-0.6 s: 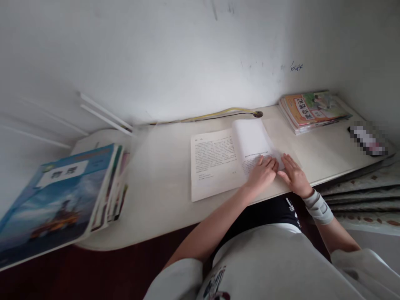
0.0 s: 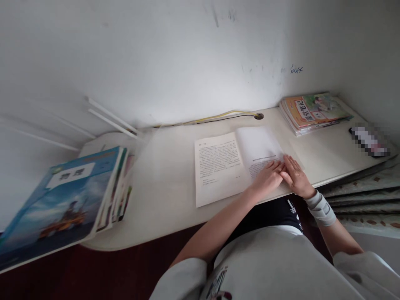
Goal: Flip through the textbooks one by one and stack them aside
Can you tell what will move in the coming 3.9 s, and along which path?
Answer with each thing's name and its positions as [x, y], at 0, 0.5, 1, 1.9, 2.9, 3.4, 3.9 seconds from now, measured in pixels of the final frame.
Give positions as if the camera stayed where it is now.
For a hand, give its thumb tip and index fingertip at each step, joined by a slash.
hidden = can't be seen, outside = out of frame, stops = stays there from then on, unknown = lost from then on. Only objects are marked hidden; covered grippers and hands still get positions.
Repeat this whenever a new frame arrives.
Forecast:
green illustrated textbook: [241, 163] [241, 163] [245, 162] [247, 159] [250, 159] stops
clear plastic book cover: [267, 153] [268, 153] [271, 153] [273, 149] [276, 150] [280, 152] [280, 152]
left hand: [284, 175]/[287, 166] [267, 174]/[271, 165] [276, 172]/[281, 164] [201, 171]/[202, 159] [201, 173]/[205, 163] [205, 170]/[207, 163] [205, 166]/[206, 160]
right hand: [281, 174]/[283, 156] [280, 174]/[284, 157] [280, 174]/[280, 160] [237, 162]/[236, 148] [247, 155]/[244, 144] [347, 138]/[349, 134] [326, 138]/[328, 132]

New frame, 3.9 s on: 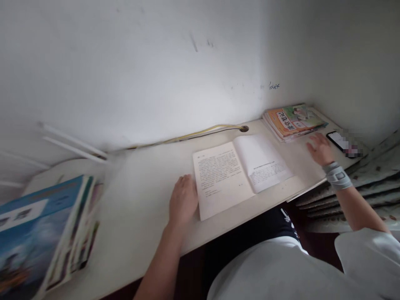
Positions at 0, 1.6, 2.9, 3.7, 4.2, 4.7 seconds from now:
green illustrated textbook: [241, 171] [244, 168] [243, 172] [248, 168] [266, 161] [267, 162]
clear plastic book cover: [269, 162] [272, 159] [271, 163] [249, 169] [262, 164] [249, 166]
left hand: [191, 186]/[192, 180] [205, 181]/[202, 172] [208, 164]/[207, 173] [218, 161]/[209, 151] [248, 159]/[247, 156] [248, 168]/[240, 157]
right hand: [308, 144]/[309, 139] [252, 181]/[245, 173] [244, 198]/[244, 180] [283, 163]/[280, 151] unknown

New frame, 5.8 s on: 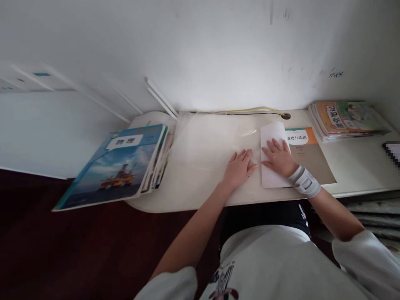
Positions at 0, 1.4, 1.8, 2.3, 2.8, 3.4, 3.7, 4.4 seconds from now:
green illustrated textbook: [292, 157] [287, 160] [286, 160] [285, 159] [284, 160] [282, 160] stops
clear plastic book cover: [251, 155] [250, 157] [253, 158] [260, 159] [259, 161] [260, 162] [260, 161] [257, 163]
left hand: [256, 165]/[252, 150] [251, 165]/[251, 153] [251, 164]/[252, 153] [288, 192]/[289, 174] [279, 188]/[282, 175] [275, 188]/[280, 174] [283, 186]/[289, 175] [282, 188]/[285, 177]
right hand: [262, 162]/[260, 149] [264, 139]/[265, 125] [263, 134]/[265, 122] [270, 145]/[271, 130] [269, 149]/[268, 138] [271, 142]/[267, 133] [272, 141]/[271, 132] [266, 152]/[265, 138]

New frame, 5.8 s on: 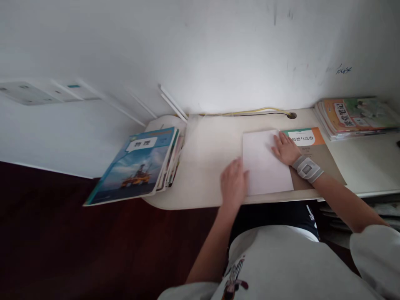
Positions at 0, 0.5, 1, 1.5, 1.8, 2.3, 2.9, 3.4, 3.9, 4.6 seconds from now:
green illustrated textbook: [287, 161] [285, 165] [298, 160] [298, 160] [292, 161] [293, 175] [289, 172] [287, 166] [285, 160] [283, 162]
clear plastic book cover: [264, 163] [261, 172] [300, 161] [298, 160] [292, 161] [293, 173] [289, 170] [287, 165] [284, 160] [283, 162]
left hand: [248, 174]/[243, 163] [234, 173]/[236, 180] [295, 156]/[283, 137] [279, 128]/[275, 135] [266, 148]/[266, 156] [263, 161]/[255, 143] [257, 150]/[251, 150] [259, 141]/[258, 141] [283, 147]/[278, 136] [270, 149]/[266, 140]
right hand: [272, 148]/[275, 137] [280, 201]/[282, 172] [315, 179]/[300, 160] [317, 177]/[309, 167] [322, 167]/[315, 161] [323, 153]/[328, 143] [325, 150]/[328, 152] [310, 139]/[311, 137] [306, 134]/[305, 130] [292, 148]/[294, 137]

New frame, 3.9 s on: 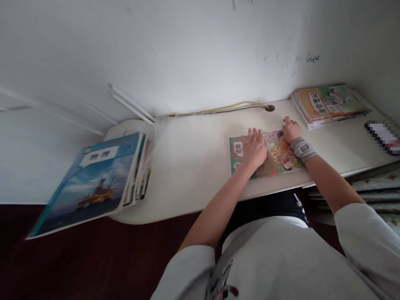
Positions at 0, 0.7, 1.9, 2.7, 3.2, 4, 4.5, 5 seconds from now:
green illustrated textbook: [266, 154] [264, 156] [260, 156] [264, 156] [265, 153] [265, 156] [268, 162] [294, 181]
clear plastic book cover: [266, 154] [264, 156] [260, 156] [264, 156] [265, 153] [265, 156] [268, 162] [294, 181]
left hand: [262, 141]/[256, 130] [250, 145]/[246, 136] [240, 147]/[229, 141] [239, 138]/[237, 136] [237, 134]/[233, 138] [249, 143]/[248, 135] [250, 148]/[247, 139] [272, 167]/[265, 155]
right hand: [285, 126]/[284, 122] [272, 141]/[274, 130] [276, 138]/[277, 130] [279, 131]/[279, 131] [289, 120]/[294, 130] [269, 145]/[267, 133] [310, 157]/[309, 156] [327, 189]/[324, 187]

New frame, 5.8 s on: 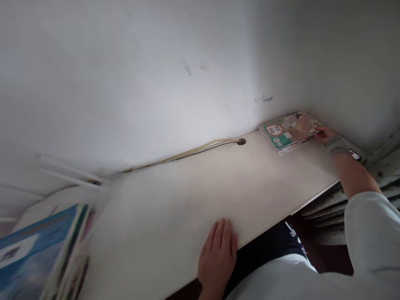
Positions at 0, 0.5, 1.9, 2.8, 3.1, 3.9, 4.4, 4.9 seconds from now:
green illustrated textbook: [292, 130] [284, 132] stops
clear plastic book cover: [292, 130] [284, 132] stops
clear plastic book cover: hidden hidden [243, 140] [229, 197] [219, 202] stops
blue physics textbook: [31, 254] [31, 254] [31, 254] [31, 254] outside outside [194, 198] [195, 206]
left hand: [232, 236]/[230, 218] [233, 235]/[233, 221] [219, 239]/[222, 218] [172, 242]/[168, 229] [67, 283]/[28, 287] unknown
right hand: [316, 120]/[314, 121] [312, 119]/[318, 117] [238, 209]/[242, 186] [263, 201]/[260, 186] [267, 200]/[263, 188] stops

